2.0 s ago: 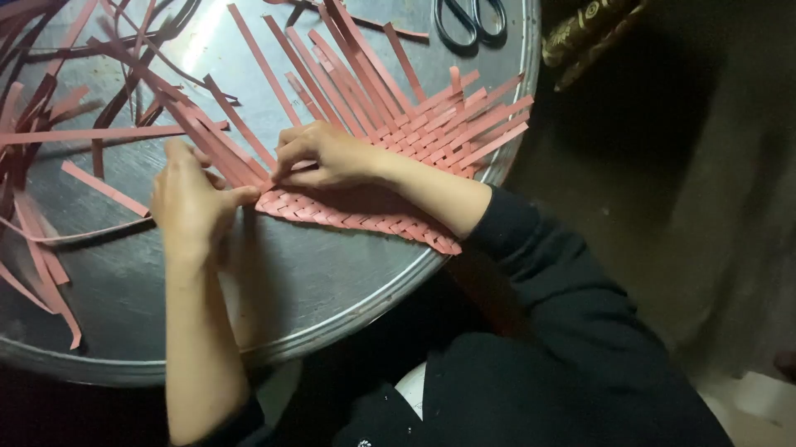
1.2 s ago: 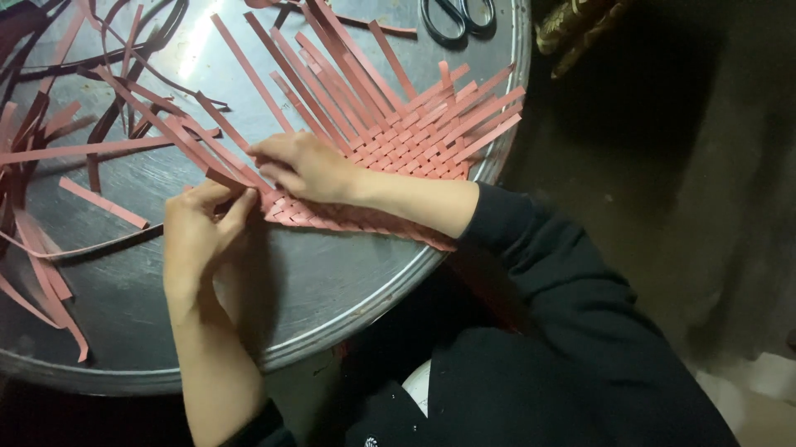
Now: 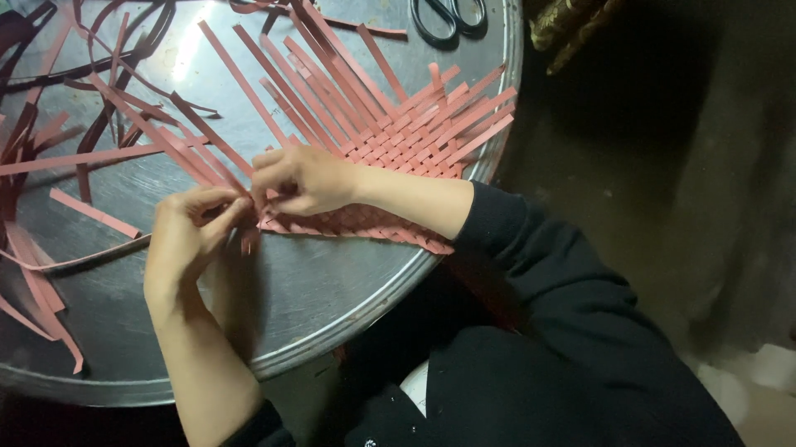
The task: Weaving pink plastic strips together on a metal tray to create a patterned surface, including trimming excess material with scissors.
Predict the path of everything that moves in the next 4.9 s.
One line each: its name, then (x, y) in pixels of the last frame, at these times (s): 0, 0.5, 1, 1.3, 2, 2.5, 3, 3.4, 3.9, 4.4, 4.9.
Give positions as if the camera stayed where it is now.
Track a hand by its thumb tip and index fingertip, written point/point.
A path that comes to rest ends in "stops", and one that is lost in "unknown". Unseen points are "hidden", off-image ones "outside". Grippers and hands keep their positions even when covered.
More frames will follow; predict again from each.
woven pink strip mat: (376, 171) (377, 175) (377, 178) (379, 183) (371, 191) (372, 193) (372, 192) (374, 193) (372, 190) (367, 191) (365, 191)
left hand: (248, 202)/(251, 215) (261, 212)/(253, 198) (271, 214)/(255, 205) (286, 203)/(268, 189) (266, 187)/(267, 177) (274, 197)/(276, 184) (296, 205)/(276, 184) (277, 185)/(255, 172) (287, 196)/(260, 172) (303, 180)/(285, 180) (284, 174)/(279, 192)
right hand: (266, 209)/(266, 213) (279, 204)/(270, 186) (283, 198)/(272, 189) (284, 201)/(272, 188) (283, 180)/(278, 182) (296, 177)/(293, 169) (305, 194)/(301, 171) (287, 176)/(300, 161) (301, 177)/(298, 174) (290, 151)/(288, 161) (285, 129)/(271, 134)

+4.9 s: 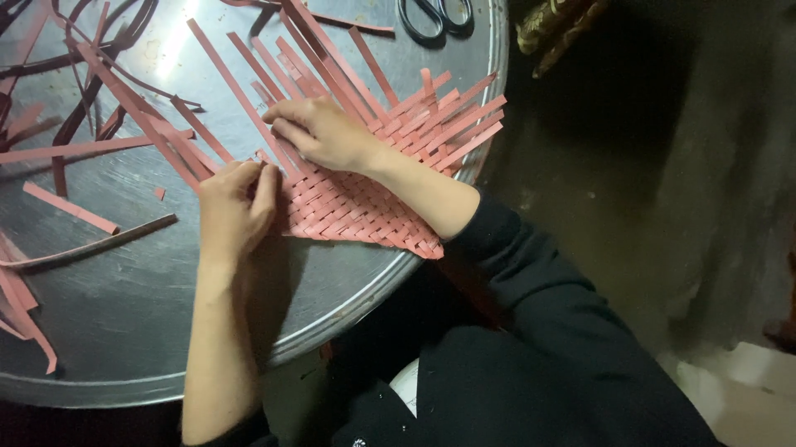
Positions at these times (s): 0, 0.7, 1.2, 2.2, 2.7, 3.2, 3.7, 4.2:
woven pink strip mat: (356, 186) (354, 191) (355, 189) (355, 241) (362, 202) stops
left hand: (273, 168)/(268, 187) (263, 175)/(268, 186) (278, 186)/(277, 173) (183, 186)/(192, 192) (185, 207)/(189, 210) (302, 202)/(267, 185) (311, 202)/(269, 188) (295, 181)/(269, 191)
right hand: (275, 122)/(260, 127) (271, 164)/(261, 165) (296, 166)/(291, 160) (474, 281)/(454, 274) (406, 264)/(396, 246) (398, 269)/(394, 254) (431, 194)/(455, 168) (420, 197)/(443, 171)

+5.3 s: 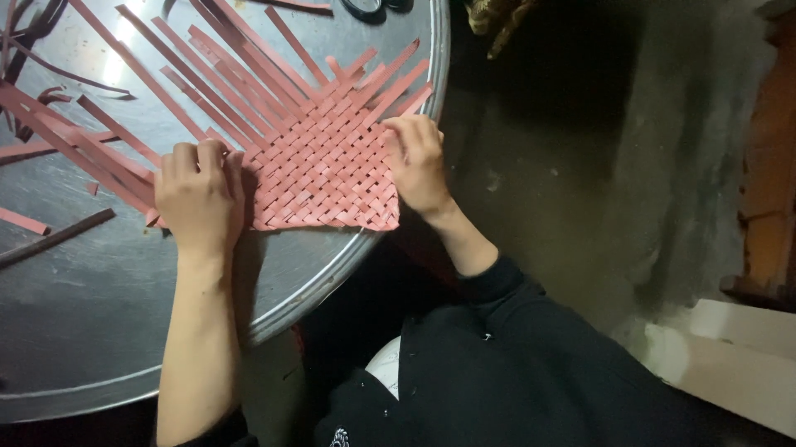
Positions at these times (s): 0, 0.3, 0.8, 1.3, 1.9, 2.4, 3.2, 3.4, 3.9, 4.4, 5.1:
woven pink strip mat: (313, 171) (313, 172) (291, 178) stops
long straight pink strip: (19, 151) (19, 151) (19, 151) (19, 151) (19, 151) (19, 151) (19, 151) (19, 151) (19, 151) outside outside
curved pink strip: (27, 250) (27, 250) (27, 250) (27, 250) (27, 250) (27, 250) outside outside outside (28, 289) (28, 289)
short pink strip: (289, 4) (289, 4) (289, 4) (289, 4) (243, 0) (174, 47) (200, 50) (190, 41) (196, 48) (216, 56) (221, 46)
left hand: (237, 152)/(217, 159) (238, 151)/(218, 161) outside outside (14, 128)/(26, 156) (16, 144)/(40, 153) outside outside outside (38, 152)/(41, 144) outside
right hand: (388, 135)/(385, 125) (431, 136)/(427, 135) (401, 196)/(389, 193) (289, 10)/outside outside (179, 57)/(147, 33) (199, 45)/(191, 40) (192, 48)/(187, 45) (190, 61)/(185, 63) (190, 61)/(188, 63) (192, 70)/(181, 65)

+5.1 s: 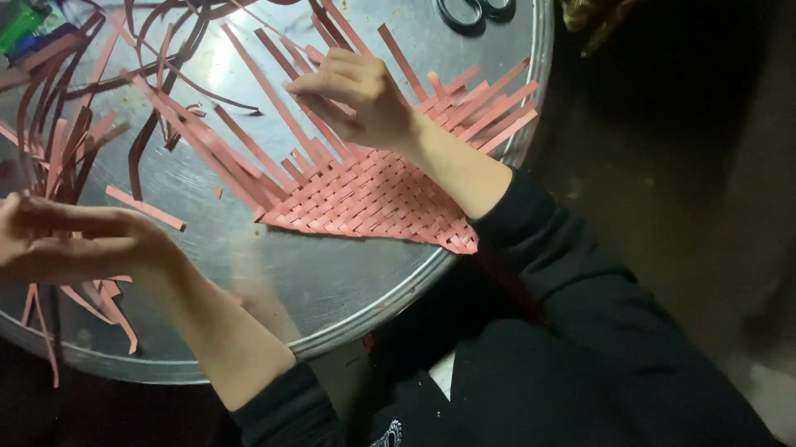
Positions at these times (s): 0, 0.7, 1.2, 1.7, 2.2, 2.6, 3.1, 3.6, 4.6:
long straight pink strip: (130, 169) (250, 129) (404, 64) (403, 105) (401, 107) (394, 96) (390, 97) (385, 100) (398, 113)
left hand: (21, 211)/(56, 225) (270, 156)/(275, 150) (316, 189)/(293, 175) (314, 198)/(287, 177) (316, 200)/(286, 176) (316, 201)/(281, 160) (315, 201)/(291, 169) (303, 186)/(289, 170) (308, 186)/(305, 175)
right hand: (299, 92)/(290, 90) (309, 96)/(297, 108) (328, 98)/(308, 111) (330, 165)/(318, 142) (340, 176)/(328, 153) (310, 141)/(322, 141) (325, 149)/(312, 149) (322, 157)/(313, 160) (322, 178)/(313, 154)

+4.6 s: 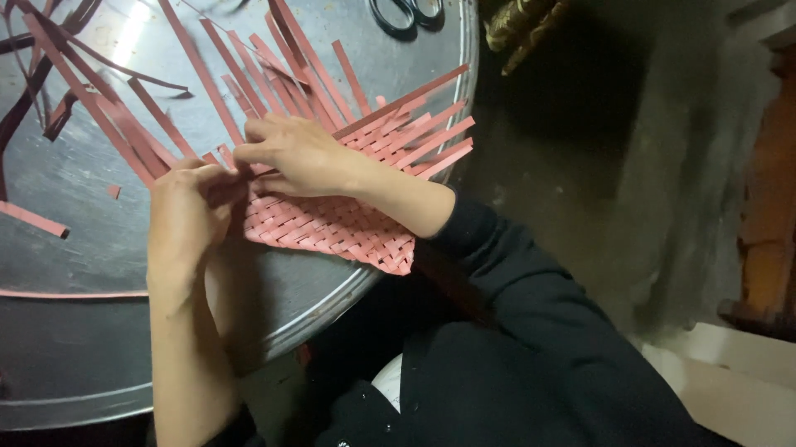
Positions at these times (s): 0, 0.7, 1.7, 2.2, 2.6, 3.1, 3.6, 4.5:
long straight pink strip: (348, 129) (140, 122) (293, 226) (364, 125) (377, 145) (378, 139) (176, 78) (182, 77)
left hand: (241, 193)/(237, 182) (231, 170)/(226, 193) (240, 176)/(234, 191) (256, 181)/(243, 171) (254, 183)/(242, 182) (261, 177)/(266, 172) (258, 162)/(262, 166) (262, 162)/(264, 170)
right hand: (258, 190)/(247, 164) (221, 150)/(211, 150) (262, 179)/(250, 182) (276, 165)/(268, 155) (279, 178)/(274, 168) (297, 157)/(280, 159) (291, 136)/(286, 147) (261, 117)/(253, 102)

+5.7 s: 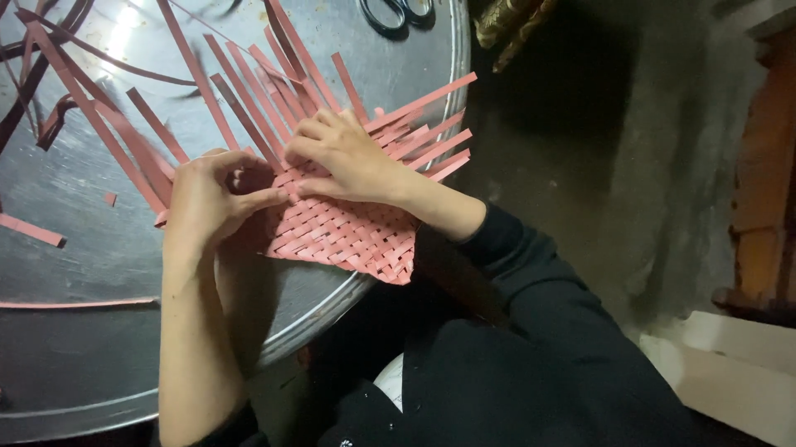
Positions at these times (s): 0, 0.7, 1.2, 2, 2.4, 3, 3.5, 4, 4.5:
woven pink strip mat: (330, 214) (331, 214) (328, 217) (329, 217) (327, 221) (327, 220) (326, 220) (326, 226) (325, 230)
long straight pink strip: (379, 122) (389, 127) (320, 109) (159, 66) (180, 68) (186, 68) (196, 69) (255, 73) (388, 142)
left hand: (288, 195)/(269, 170) (283, 176)/(270, 176) (276, 167)/(268, 176) (280, 161)/(274, 179) (280, 160)/(267, 183) (281, 160)/(272, 181) (282, 161)/(245, 188) (293, 171)/(282, 173) (294, 176)/(285, 167)
right hand: (298, 189)/(294, 160) (324, 161)/(306, 149) (269, 163)/(278, 163) (266, 56)/(246, 55) (221, 46)/(222, 31) (251, 45)/(218, 30) (224, 43)/(226, 25) (300, 179)/(287, 153) (311, 195)/(293, 191)

